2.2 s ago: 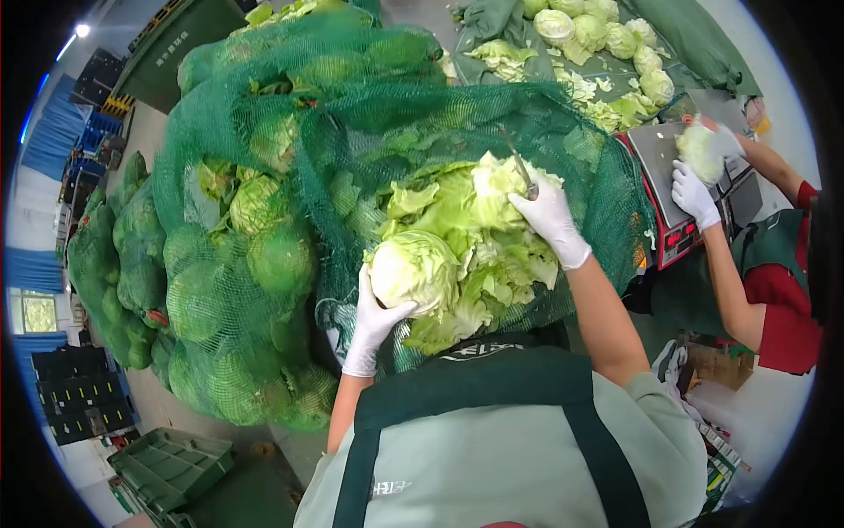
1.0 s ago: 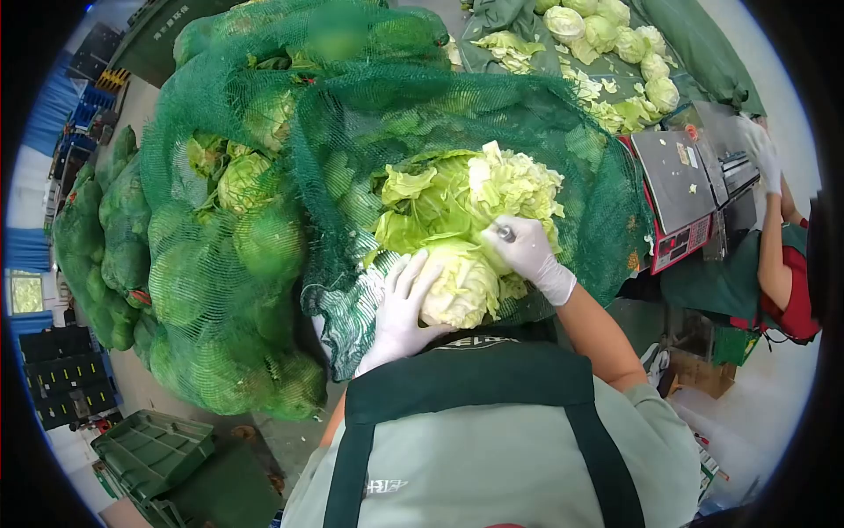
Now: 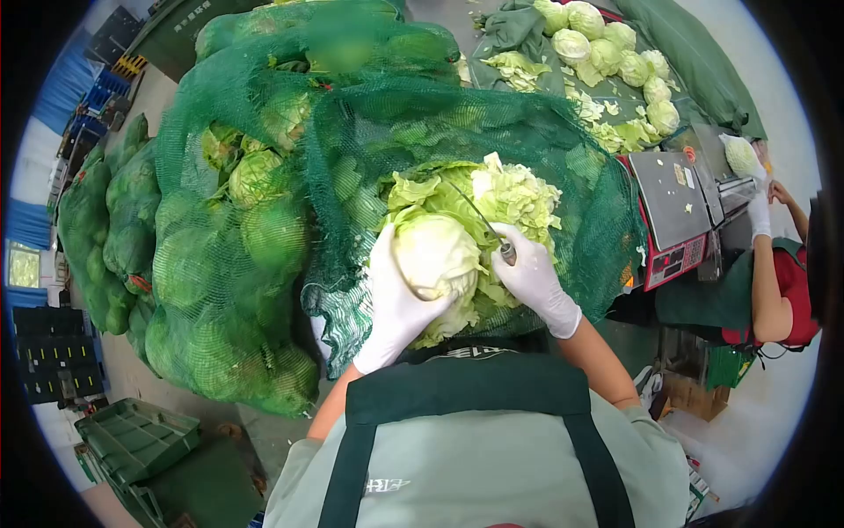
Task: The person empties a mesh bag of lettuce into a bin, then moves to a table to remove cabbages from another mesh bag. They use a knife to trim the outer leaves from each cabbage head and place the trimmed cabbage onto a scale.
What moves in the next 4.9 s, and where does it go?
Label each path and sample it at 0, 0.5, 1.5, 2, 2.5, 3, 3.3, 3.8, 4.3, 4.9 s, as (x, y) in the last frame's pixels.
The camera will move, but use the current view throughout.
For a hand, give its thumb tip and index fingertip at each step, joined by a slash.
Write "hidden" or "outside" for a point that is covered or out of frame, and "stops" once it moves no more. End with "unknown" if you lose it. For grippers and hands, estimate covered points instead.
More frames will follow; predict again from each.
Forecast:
pale green cabbage head: (434, 256) (454, 234) (413, 263) (440, 268) (422, 272) (413, 244) (455, 233) (482, 223) (478, 237) (481, 230)
curved trimming knife: (485, 222) (471, 236) (549, 188) (446, 222) (455, 238) (447, 229) (477, 227) (495, 225) (534, 230) (498, 235)
left hand: (448, 285)/(389, 227) (463, 265)/(420, 199) (411, 303)/(371, 233) (432, 303)/(419, 235) (418, 311)/(392, 239) (422, 276)/(380, 218) (462, 270)/(418, 201) (493, 252)/(450, 194) (488, 270)/(446, 208) (491, 263)/(458, 207)
right hand: (491, 257)/(491, 235) (492, 272)/(495, 222) (529, 214)/(541, 181) (457, 239)/(464, 214) (455, 237)/(455, 222) (454, 257)/(456, 225) (492, 256)/(497, 213) (521, 253)/(523, 207) (535, 242)/(537, 204) (506, 267)/(513, 225)

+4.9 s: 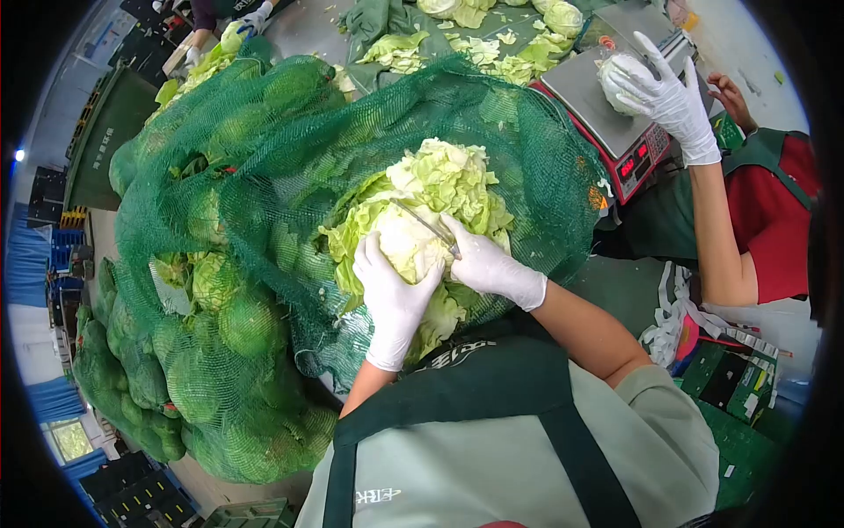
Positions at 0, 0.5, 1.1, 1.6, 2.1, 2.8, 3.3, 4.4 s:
pale green cabbage head: (410, 242) (400, 262) (364, 300) (355, 302) (352, 298) (333, 286) (364, 283) (403, 242)
curved trimming knife: (435, 232) (450, 199) (368, 267) (393, 272) (416, 258) (429, 177) (404, 202) (420, 219)
left hand: (436, 267)/(376, 233) (421, 292)/(360, 258) (380, 328)/(330, 292) (357, 321)/(329, 294) (335, 320)/(329, 295) (301, 304)/(327, 267) (384, 323)/(324, 250) (424, 280)/(364, 226)
right hand: (457, 260)/(447, 214) (462, 243)/(454, 196) (382, 290)/(372, 249) (376, 294)/(369, 253) (404, 273)/(398, 265) (411, 201)/(408, 185) (414, 244)/(403, 216) (446, 242)/(414, 197)

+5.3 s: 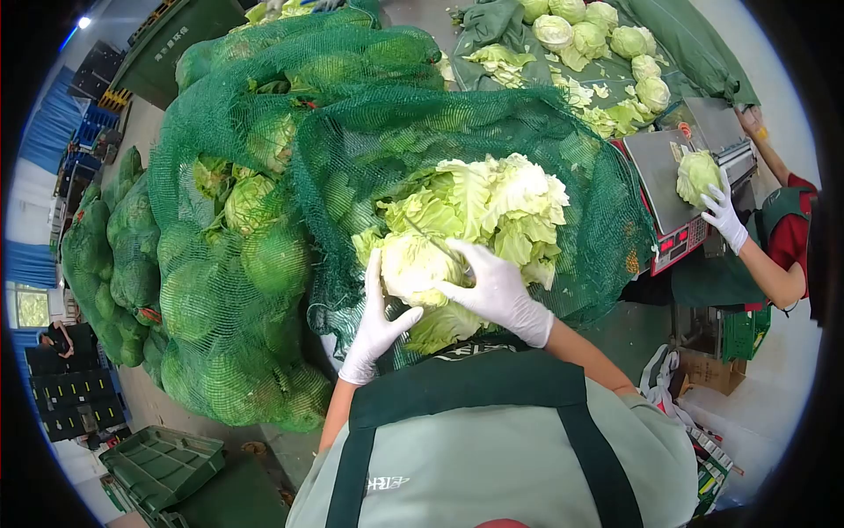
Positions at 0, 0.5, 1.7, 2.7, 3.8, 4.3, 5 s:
pale green cabbage head: (419, 268) (413, 277) (404, 294) (410, 275) (425, 252) (453, 235) (474, 206)
curved trimming knife: (446, 252) (471, 233) (437, 272) (468, 252) (465, 211) (509, 210) (547, 189)
left hand: (423, 309)/(381, 253) (411, 289)/(383, 270) (353, 287)/(382, 265) (422, 302)/(375, 243) (389, 260)/(428, 224) (462, 260)/(441, 195) (394, 147)/(408, 170)
right hand: (451, 277)/(459, 241) (475, 274)/(477, 261) (454, 290)/(438, 257) (453, 317)/(456, 293) (455, 275)/(454, 210) (494, 232)/(477, 208) (542, 188)/(510, 179)

